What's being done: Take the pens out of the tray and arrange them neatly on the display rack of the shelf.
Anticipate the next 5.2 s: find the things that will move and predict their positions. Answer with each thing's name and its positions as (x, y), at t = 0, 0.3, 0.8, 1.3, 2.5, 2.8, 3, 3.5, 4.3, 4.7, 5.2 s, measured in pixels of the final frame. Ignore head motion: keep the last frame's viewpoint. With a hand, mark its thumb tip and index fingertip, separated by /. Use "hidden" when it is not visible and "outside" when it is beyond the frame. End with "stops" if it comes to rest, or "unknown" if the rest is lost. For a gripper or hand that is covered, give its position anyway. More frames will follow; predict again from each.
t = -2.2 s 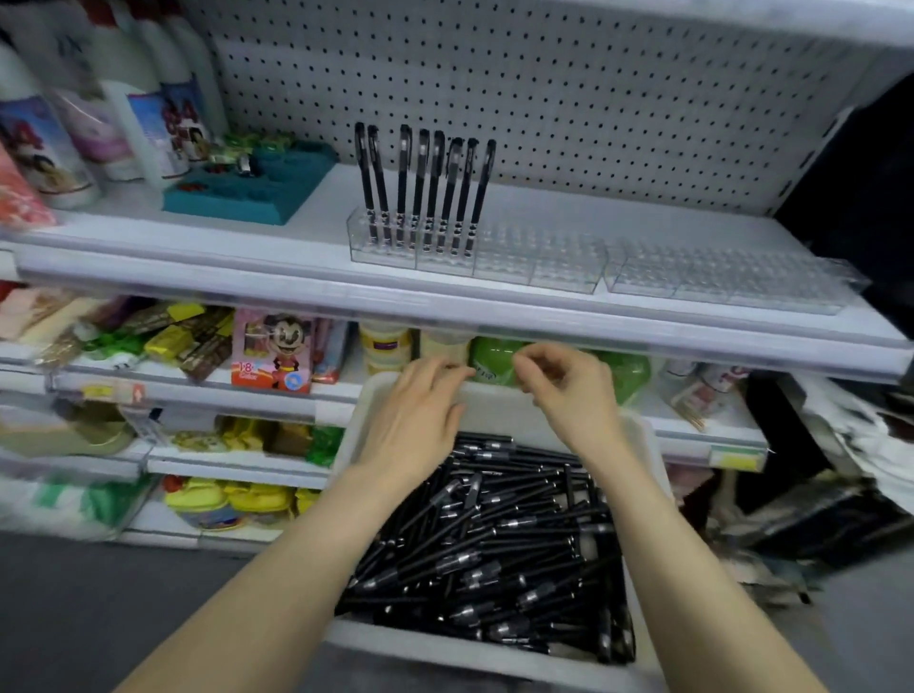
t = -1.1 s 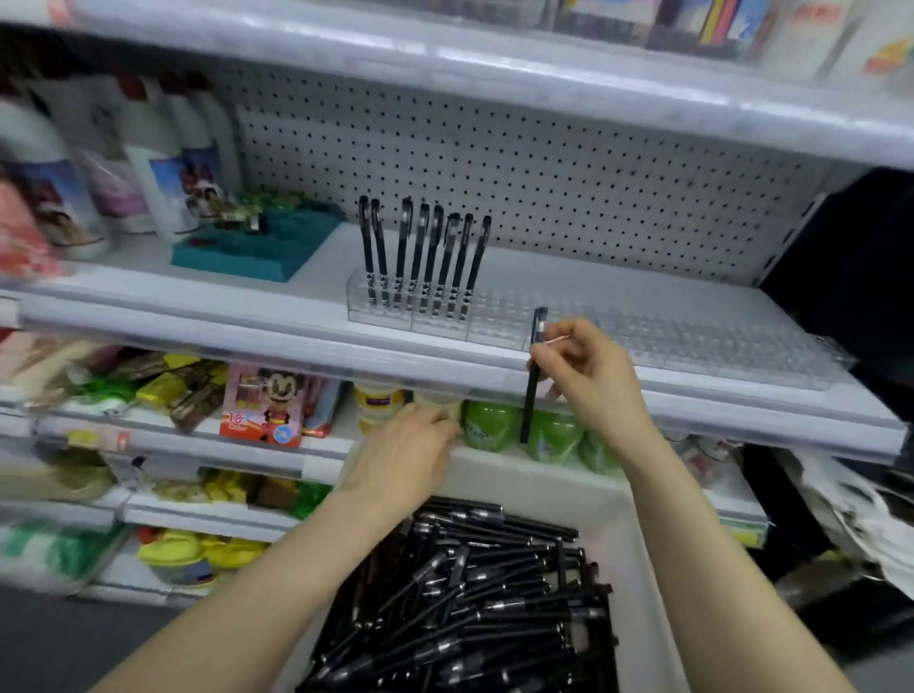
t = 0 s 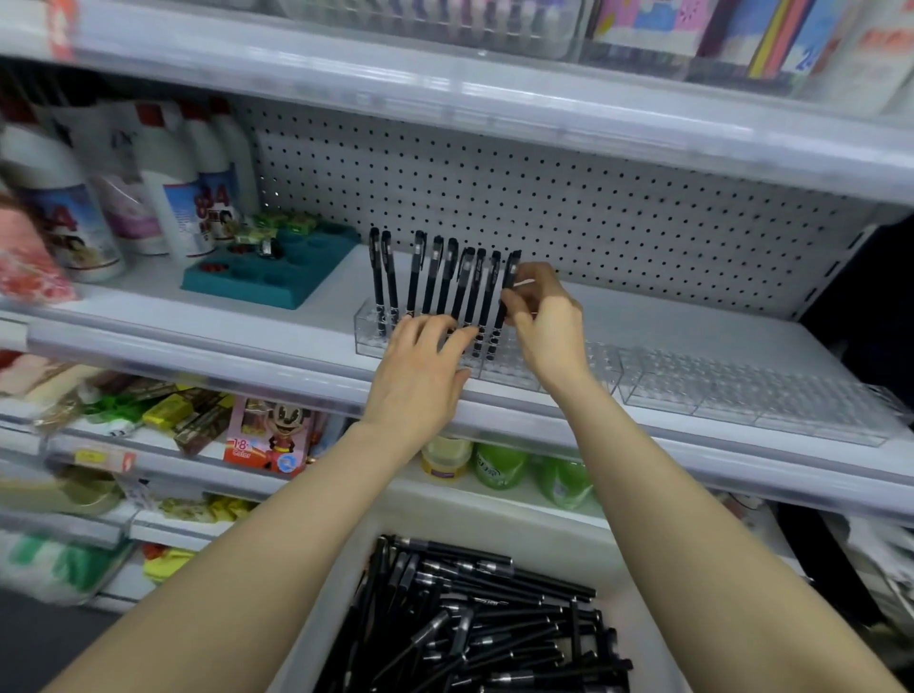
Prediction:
black gel pen: hidden hidden hidden hidden (545, 278) (519, 308) stops
black gel pen: hidden hidden hidden hidden hidden hidden hidden hidden (487, 579) (562, 436) (580, 258)
left hand: (461, 372)/(463, 328) (453, 393)/(462, 351) (454, 519)/(465, 491) (453, 514)/(466, 494) (465, 371)/(470, 325) (463, 372)/(467, 328) (464, 373)/(468, 326) (450, 474)/(463, 447) (437, 509)/(452, 493) (452, 429)/(464, 400) (480, 374)/(488, 335)
right hand: (508, 294)/(513, 280) (527, 317)/(529, 299) (503, 551)/(487, 536) (486, 589)/(489, 573) (570, 246)/(575, 229) (531, 277)/(533, 263) (528, 281)/(531, 268) (525, 425)/(517, 413) (494, 589)/(492, 578) (575, 460)/(577, 450) (573, 281)/(580, 269)

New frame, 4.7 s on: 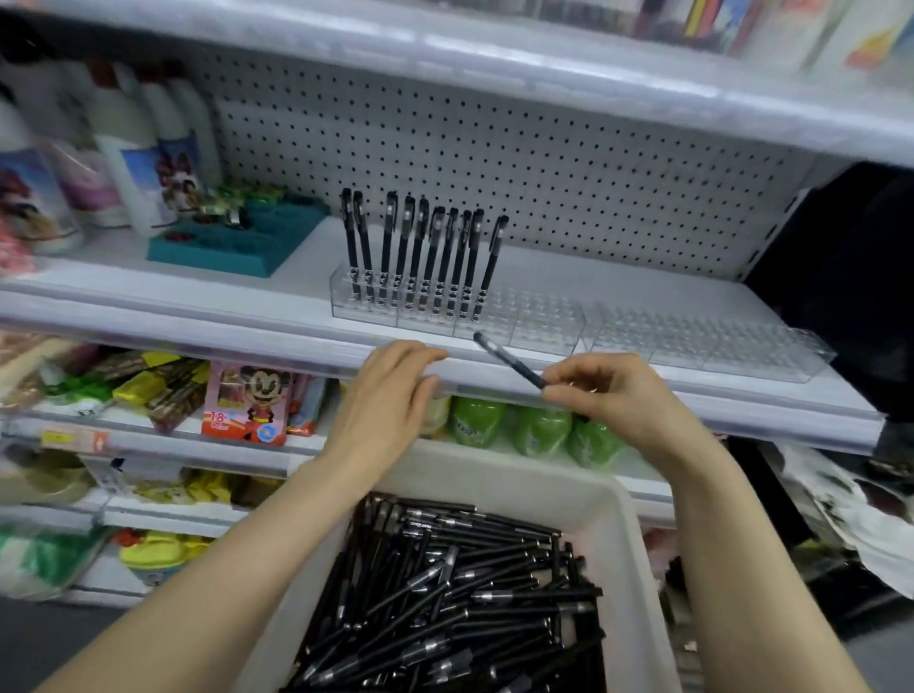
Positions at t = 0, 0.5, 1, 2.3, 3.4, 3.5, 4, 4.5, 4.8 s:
black gel pen: (531, 376) (544, 215) (497, 269) (505, 268) stops
black gel pen: hidden hidden hidden hidden (470, 494) (486, 443) (563, 241) (517, 269) (519, 272)
left hand: (430, 378)/(440, 351) (454, 331)/(460, 293) (453, 330)/(462, 293) (418, 452)/(428, 435) (410, 425)/(426, 404) (411, 391)/(427, 364) (450, 332)/(463, 294) (453, 332)/(462, 294) (449, 346)/(463, 296)
right hand: (543, 398)/(544, 389) (538, 238)/(544, 226) (494, 276)/(499, 268) (460, 525)/(456, 506) (480, 502)/(468, 491) (494, 458)/(488, 446) (565, 245)/(567, 235) (516, 273)/(519, 274) (520, 277)/(525, 272)

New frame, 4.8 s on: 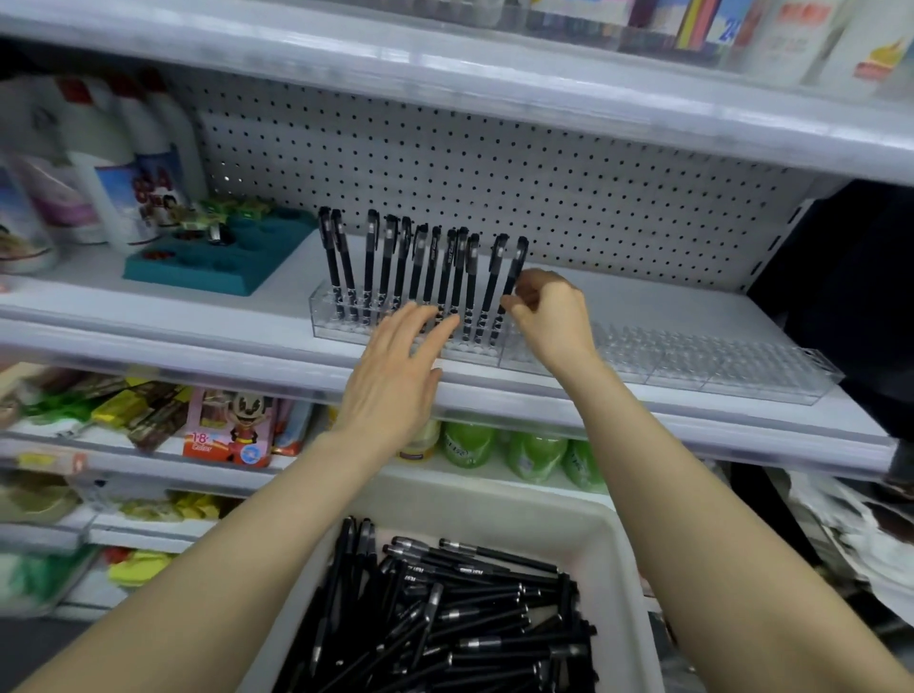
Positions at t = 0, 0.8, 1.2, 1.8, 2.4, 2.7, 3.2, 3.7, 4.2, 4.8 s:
black gel pen: hidden hidden (489, 561) (592, 271) (526, 281) (520, 292) stops
black gel pen: hidden hidden hidden hidden hidden hidden (425, 636) (424, 641) (433, 577) (593, 271)
left hand: (433, 370)/(448, 317) (407, 484)/(422, 469) (410, 484)/(423, 470) (463, 355)/(468, 313) (468, 358)/(471, 315) (467, 360)/(472, 314) (411, 496)/(422, 458) (406, 494)/(416, 462) (404, 504)/(419, 463) (468, 355)/(476, 308)
right hand: (509, 296)/(515, 289) (492, 573)/(479, 567) (484, 581)/(474, 570) (606, 253)/(607, 248) (525, 267)/(530, 264) (518, 279)/(523, 275) (511, 443)/(501, 431) (432, 587)/(427, 571) (456, 544)/(462, 506) (624, 224)/(624, 216)

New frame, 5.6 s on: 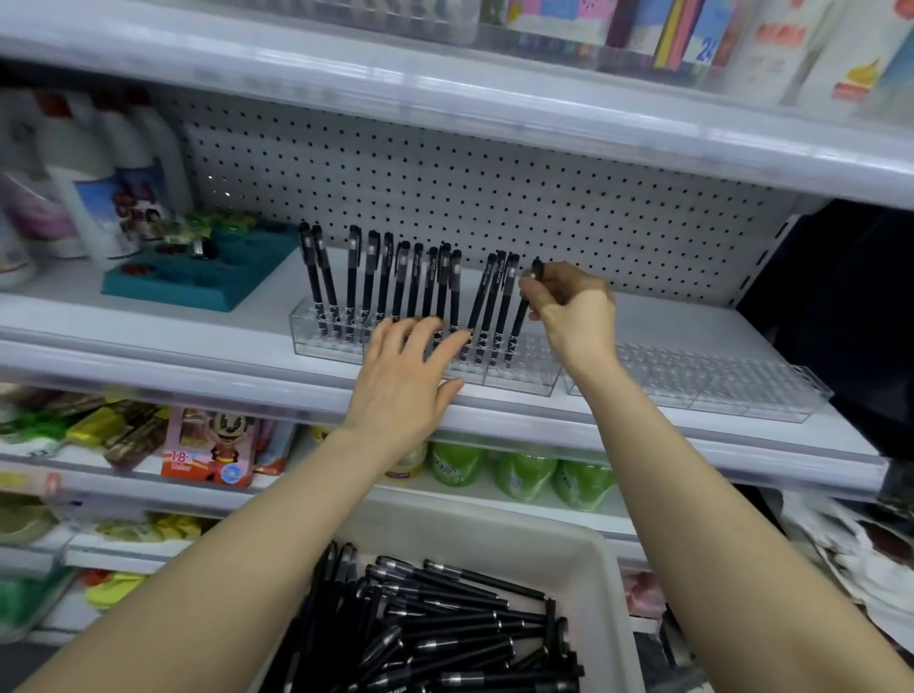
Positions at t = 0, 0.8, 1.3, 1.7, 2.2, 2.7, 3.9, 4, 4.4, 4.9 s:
black gel pen: hidden hidden hidden (476, 553) (595, 291) (535, 312) stops
black gel pen: hidden hidden hidden hidden hidden hidden hidden hidden (475, 598) (462, 539)
left hand: (458, 377)/(459, 328) (385, 525)/(399, 483) (386, 522)/(398, 483) (386, 520)/(400, 483) (461, 379)/(469, 330) (465, 379)/(466, 334) (387, 522)/(403, 487) (388, 523)/(402, 488) (386, 525)/(404, 487) (396, 499)/(406, 480)
right hand: (527, 278)/(530, 277) (443, 559)/(433, 553) (441, 604)/(440, 599) (471, 551)/(468, 549) (602, 286)/(598, 293) (538, 309)/(541, 318) (477, 545)/(461, 533) (480, 581)/(472, 582) (479, 594)/(480, 585) (496, 562)/(490, 551)

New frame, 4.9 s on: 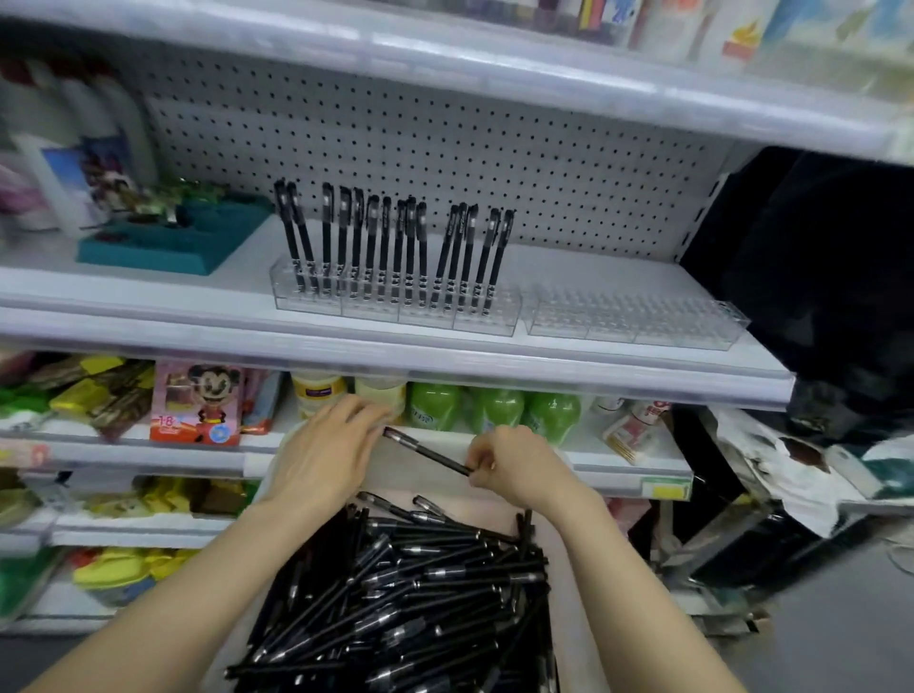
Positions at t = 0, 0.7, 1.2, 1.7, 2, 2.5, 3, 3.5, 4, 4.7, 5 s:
black gel pen: (440, 459) (505, 318) (516, 250) (513, 264) stops
black gel pen: hidden hidden hidden hidden (459, 524) (461, 525) (449, 464) (331, 216) (285, 237) (295, 241) (295, 241)
left hand: (379, 425)/(388, 413) (468, 290)/(473, 247) (442, 324)/(449, 286) (428, 331)/(437, 283) (368, 424)/(375, 398) (364, 449)/(378, 418) (358, 439)/(384, 409) (253, 297)/(264, 263) (258, 291)/(271, 268) (296, 375)/(312, 356) (337, 451)/(350, 412)
right hand: (471, 476)/(465, 468) (500, 317)/(501, 318) (517, 250)/(517, 248) (518, 272)/(519, 265) (480, 367)/(476, 356) (452, 511)/(448, 504) (416, 452)/(437, 453) (337, 196)/(344, 199) (281, 219)/(296, 231) (356, 342)/(350, 342) (409, 483)/(406, 477)

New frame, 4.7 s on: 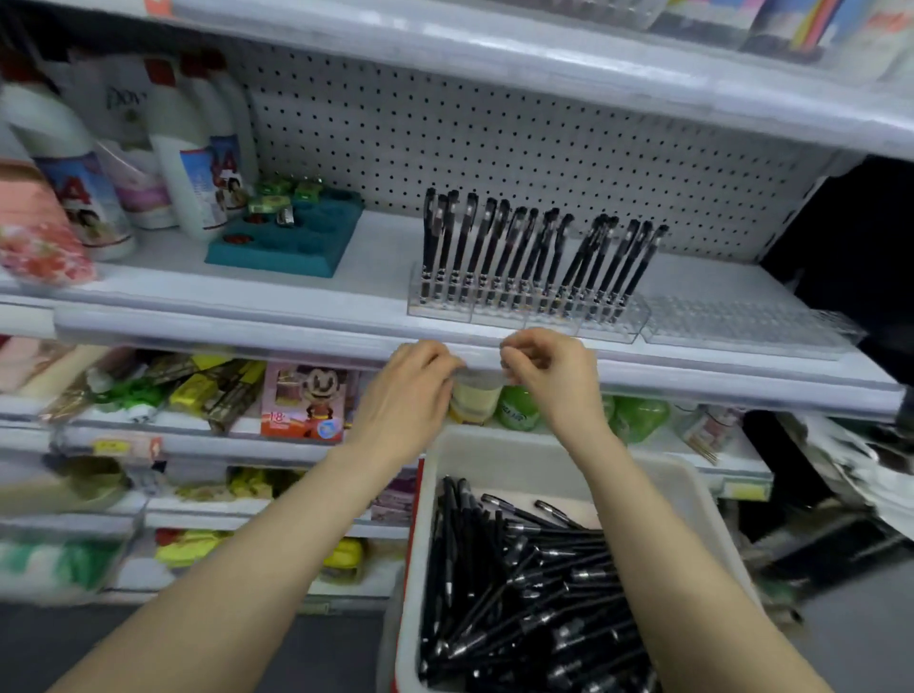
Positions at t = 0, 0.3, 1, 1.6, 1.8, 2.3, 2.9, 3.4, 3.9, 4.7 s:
black gel pen: hidden hidden (538, 473) (503, 213) (467, 217) (447, 251) stops
black gel pen: hidden hidden hidden (572, 518) (572, 518) (572, 518) (572, 518) (574, 519) (554, 475) (482, 220)
left hand: (445, 384)/(459, 366) (473, 456)/(482, 418) (477, 456)/(487, 417) (416, 296)/(428, 273) (412, 298)/(426, 279) (414, 302)/(426, 280) (498, 411)/(513, 390) (483, 460)/(509, 421) (501, 433)/(511, 407) (420, 310)/(439, 274)
right hand: (507, 353)/(502, 353) (536, 487)/(530, 480) (528, 465)/(530, 461) (512, 202)/(515, 200) (479, 203)/(479, 201) (453, 242)/(456, 238) (557, 418)/(550, 414) (580, 503)/(565, 492) (548, 460)/(547, 449) (483, 201)/(496, 191)

